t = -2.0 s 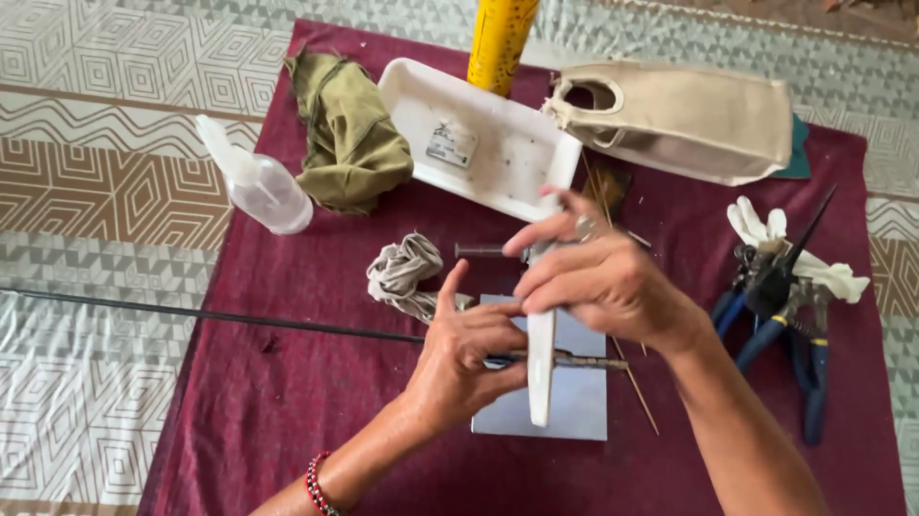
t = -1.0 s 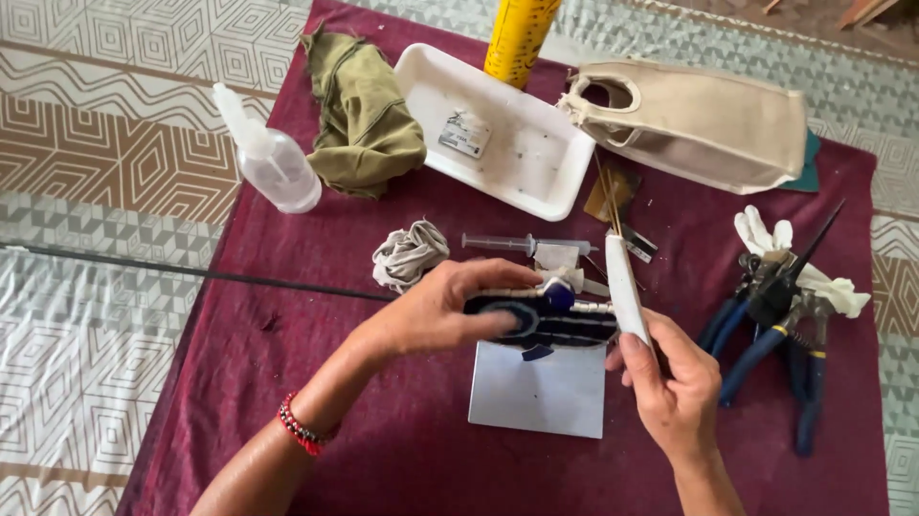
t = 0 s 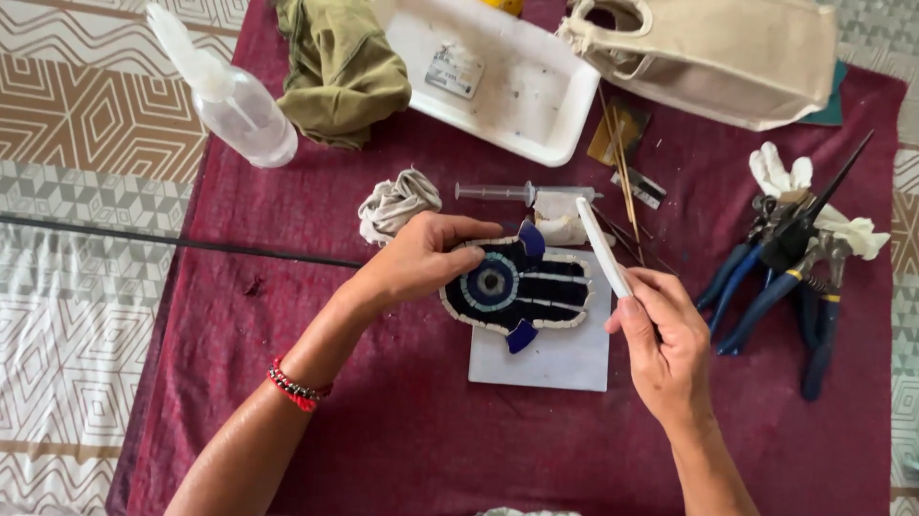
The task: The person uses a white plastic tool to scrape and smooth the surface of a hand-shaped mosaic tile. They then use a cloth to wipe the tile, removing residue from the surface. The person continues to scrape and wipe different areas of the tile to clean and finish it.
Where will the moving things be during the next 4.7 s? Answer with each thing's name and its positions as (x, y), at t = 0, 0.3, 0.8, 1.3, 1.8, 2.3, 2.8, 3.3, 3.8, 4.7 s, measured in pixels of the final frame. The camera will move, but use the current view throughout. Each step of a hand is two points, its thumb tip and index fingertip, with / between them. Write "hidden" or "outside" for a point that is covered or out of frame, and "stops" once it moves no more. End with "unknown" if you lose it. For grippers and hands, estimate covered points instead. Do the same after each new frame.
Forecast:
white-grey flat nail file: (607, 258) (593, 290) (567, 338) (559, 343) (560, 346) (560, 343) (562, 342) (567, 344) (579, 355) (594, 339)
left hand: (478, 258)/(506, 232) (463, 256)/(497, 213) (486, 334)/(516, 334) (509, 368)/(518, 352) (516, 374)/(509, 355) (516, 369)/(501, 362) (516, 369)/(501, 362) (518, 366)/(500, 363) (520, 370)/(497, 366) (493, 376)/(507, 364)
right hand: (630, 299)/(615, 272) (614, 332)/(611, 301) (587, 371)/(597, 354) (589, 367)/(584, 360) (591, 368)/(590, 364) (594, 359)/(591, 362) (593, 356)/(594, 361) (599, 359)/(596, 362) (615, 383)/(612, 374) (627, 370)/(617, 345)

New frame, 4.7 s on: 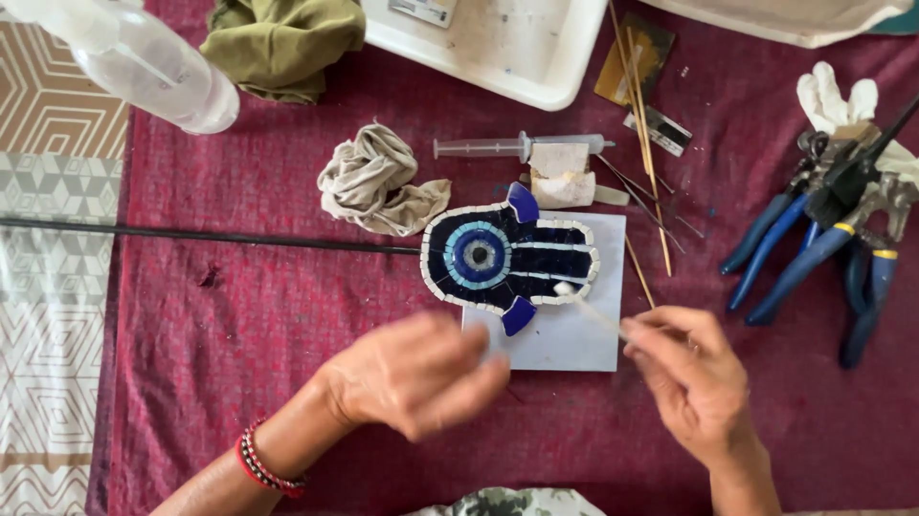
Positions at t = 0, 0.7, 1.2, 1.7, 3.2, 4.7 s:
hand-shaped mosaic tile on a black rod: (508, 259) (506, 259) (515, 242) stops
white-grey flat nail file: (602, 318) (591, 321) (563, 357) (540, 320) (614, 366) (626, 323)
left hand: (481, 377)/(497, 362) (465, 298)/(463, 241) (473, 270)/(459, 226) (476, 281)/(457, 234) stops
right hand: (640, 353)/(628, 325) (597, 355)/(617, 318) (549, 396)/(593, 370) (531, 374)/(547, 362) (615, 408)/(629, 395) (618, 326)/(692, 329)

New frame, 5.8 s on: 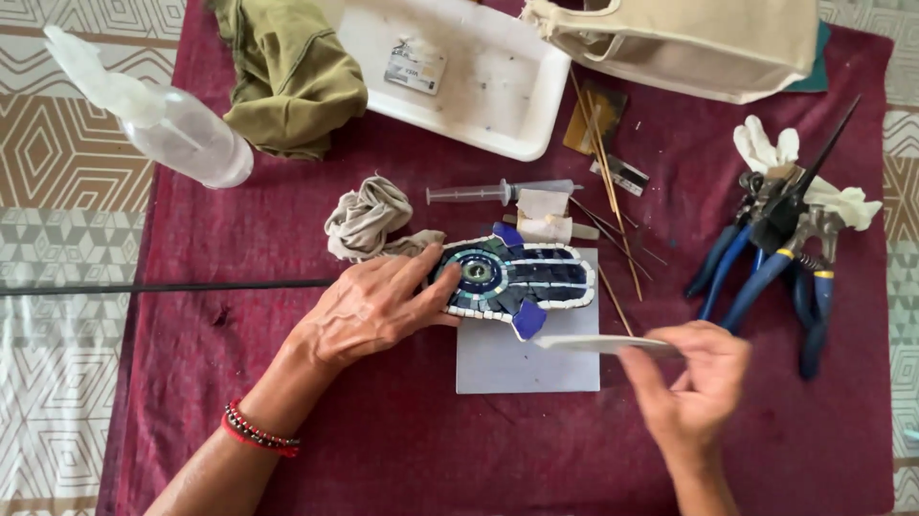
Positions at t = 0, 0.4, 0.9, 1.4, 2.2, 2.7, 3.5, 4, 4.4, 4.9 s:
hand-shaped mosaic tile on a black rod: (514, 278) (502, 286) (499, 307) stops
white-grey flat nail file: (606, 344) (681, 323) (659, 388) (511, 477) (470, 472) (493, 411) (571, 237) stops
off-white wiping cloth: (372, 219) (372, 219) (372, 219) (372, 219) (372, 219) (372, 219) (390, 217) (685, 247) (591, 263) (731, 305)
left hand: (464, 317)/(454, 269) (444, 340)/(427, 239) (443, 350)/(432, 259) (430, 338)/(424, 259) (431, 339)/(424, 266) (444, 369)/(438, 287) (378, 214)/(362, 208) (662, 252)/(653, 235) (536, 198)/(559, 202) (686, 308)/(715, 261)
right hand: (626, 352)/(687, 346) (691, 336)/(693, 320) (615, 326)/(622, 324) (511, 384)/(523, 406) (499, 380)/(487, 397) (514, 335)/(519, 350) (593, 257)/(604, 235) (644, 279)/(677, 163) (607, 287)/(617, 271) (740, 394)/(686, 216)

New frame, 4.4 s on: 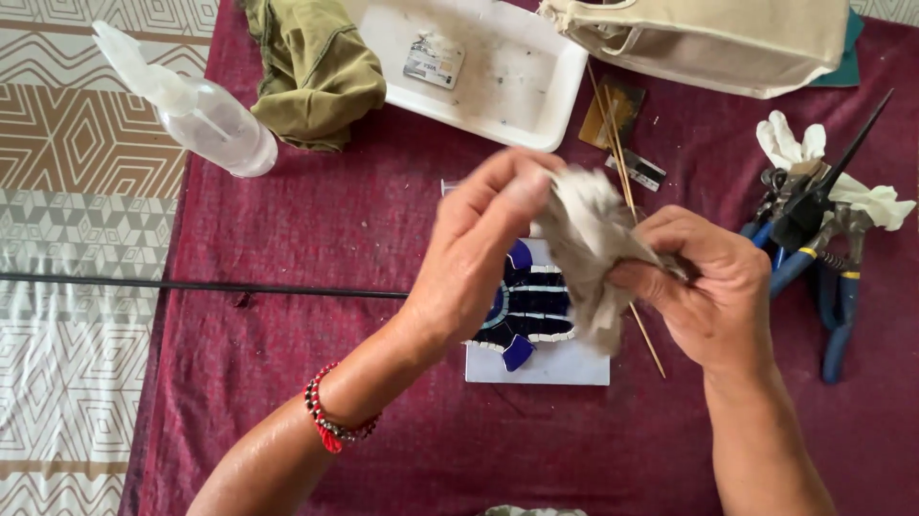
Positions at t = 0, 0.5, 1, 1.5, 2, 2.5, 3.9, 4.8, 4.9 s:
hand-shaped mosaic tile on a black rod: (521, 305) (521, 305) (521, 305) (470, 279) (462, 274) (467, 271) (458, 271) (475, 274) (479, 274)
off-white wiping cloth: (596, 251) (731, 291) (727, 329) (526, 270) (520, 267) (524, 265) (522, 295) (550, 326) (561, 329)
left hand: (539, 182)/(563, 187) (687, 293)/(715, 246) (601, 352)/(614, 338) (529, 384)/(505, 320) stops
right hand: (612, 275)/(622, 260) (733, 375)/(690, 203) (757, 342)/(710, 307) (548, 266)/(533, 271) (544, 262)/(533, 270) (556, 259)/(540, 265) (537, 284)/(534, 296) (572, 318)/(571, 347) (573, 319)/(576, 339)

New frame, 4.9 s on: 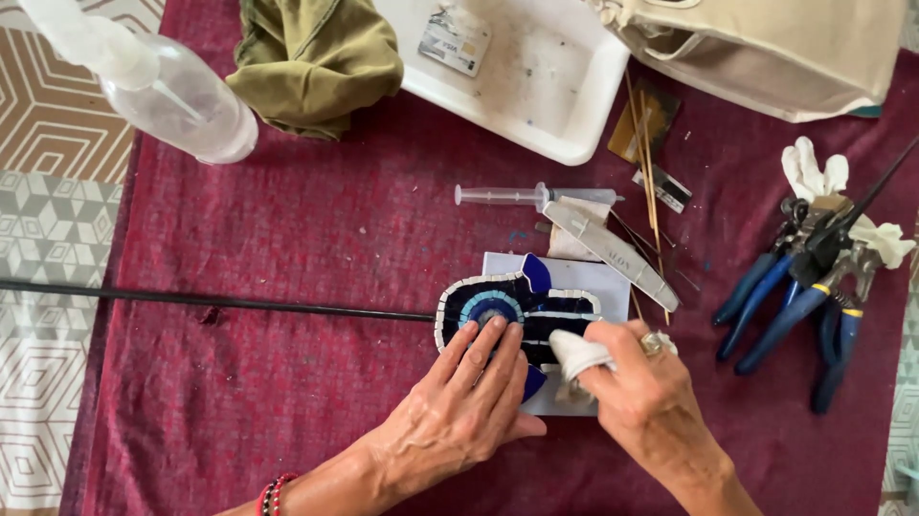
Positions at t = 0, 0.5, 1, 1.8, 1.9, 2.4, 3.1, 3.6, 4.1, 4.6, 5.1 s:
hand-shaped mosaic tile on a black rod: (521, 322) (523, 322) (521, 323) (525, 321) (526, 320) (527, 321) (530, 322) (530, 321) (533, 322) (544, 334) (537, 331)
off-white wiping cloth: (577, 360) (574, 342) (565, 338) (589, 336) (576, 323) (580, 316) (621, 336) (606, 329) (601, 324) (733, 385) (834, 315)
left hand: (555, 430)/(522, 355) (555, 427)/(525, 357) (555, 425)/(523, 357) (556, 424)/(525, 356) (557, 424)/(525, 358) (560, 424)/(526, 357) (561, 425)/(529, 356) (562, 425)/(528, 356) (563, 425)/(529, 358) (527, 344)/(507, 298) (544, 341)/(495, 251)
right hand: (591, 351)/(593, 372) (575, 338)/(584, 350) (585, 323)/(579, 353) (597, 320)/(591, 343) (573, 322)/(575, 326) (590, 310)/(576, 327) (601, 321)/(604, 336) (596, 316)/(589, 335) (572, 317)/(576, 325) (675, 291)/(696, 312) (620, 281)/(627, 241)

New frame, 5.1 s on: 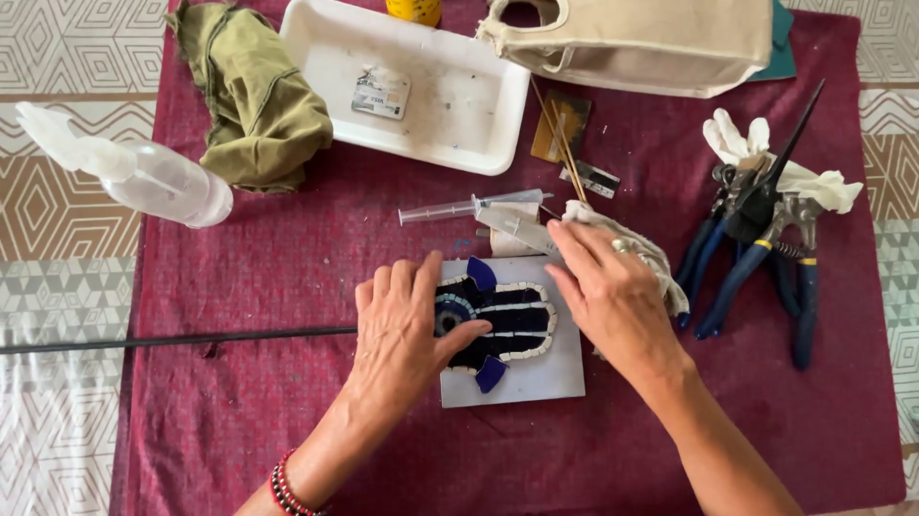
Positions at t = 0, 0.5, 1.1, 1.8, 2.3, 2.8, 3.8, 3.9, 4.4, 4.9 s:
hand-shaped mosaic tile on a black rod: (480, 322) (478, 330) (480, 341) (485, 341) stops
white-grey flat nail file: (534, 232) (554, 224) (531, 206) (550, 223) (583, 222) stops
left hand: (490, 331)/(436, 259) (468, 314)/(436, 269) (481, 338)/(454, 300) (477, 345)/(447, 308) (476, 347)/(446, 321) stops
right hand: (553, 267)/(549, 230) (589, 255)/(578, 225) (509, 253)/(506, 208) (510, 230)/(527, 222) (551, 308)/(538, 309) (544, 306)/(549, 316) (542, 298)/(548, 313) (541, 297)/(547, 312) (566, 267)/(569, 293) (566, 261)/(557, 286)

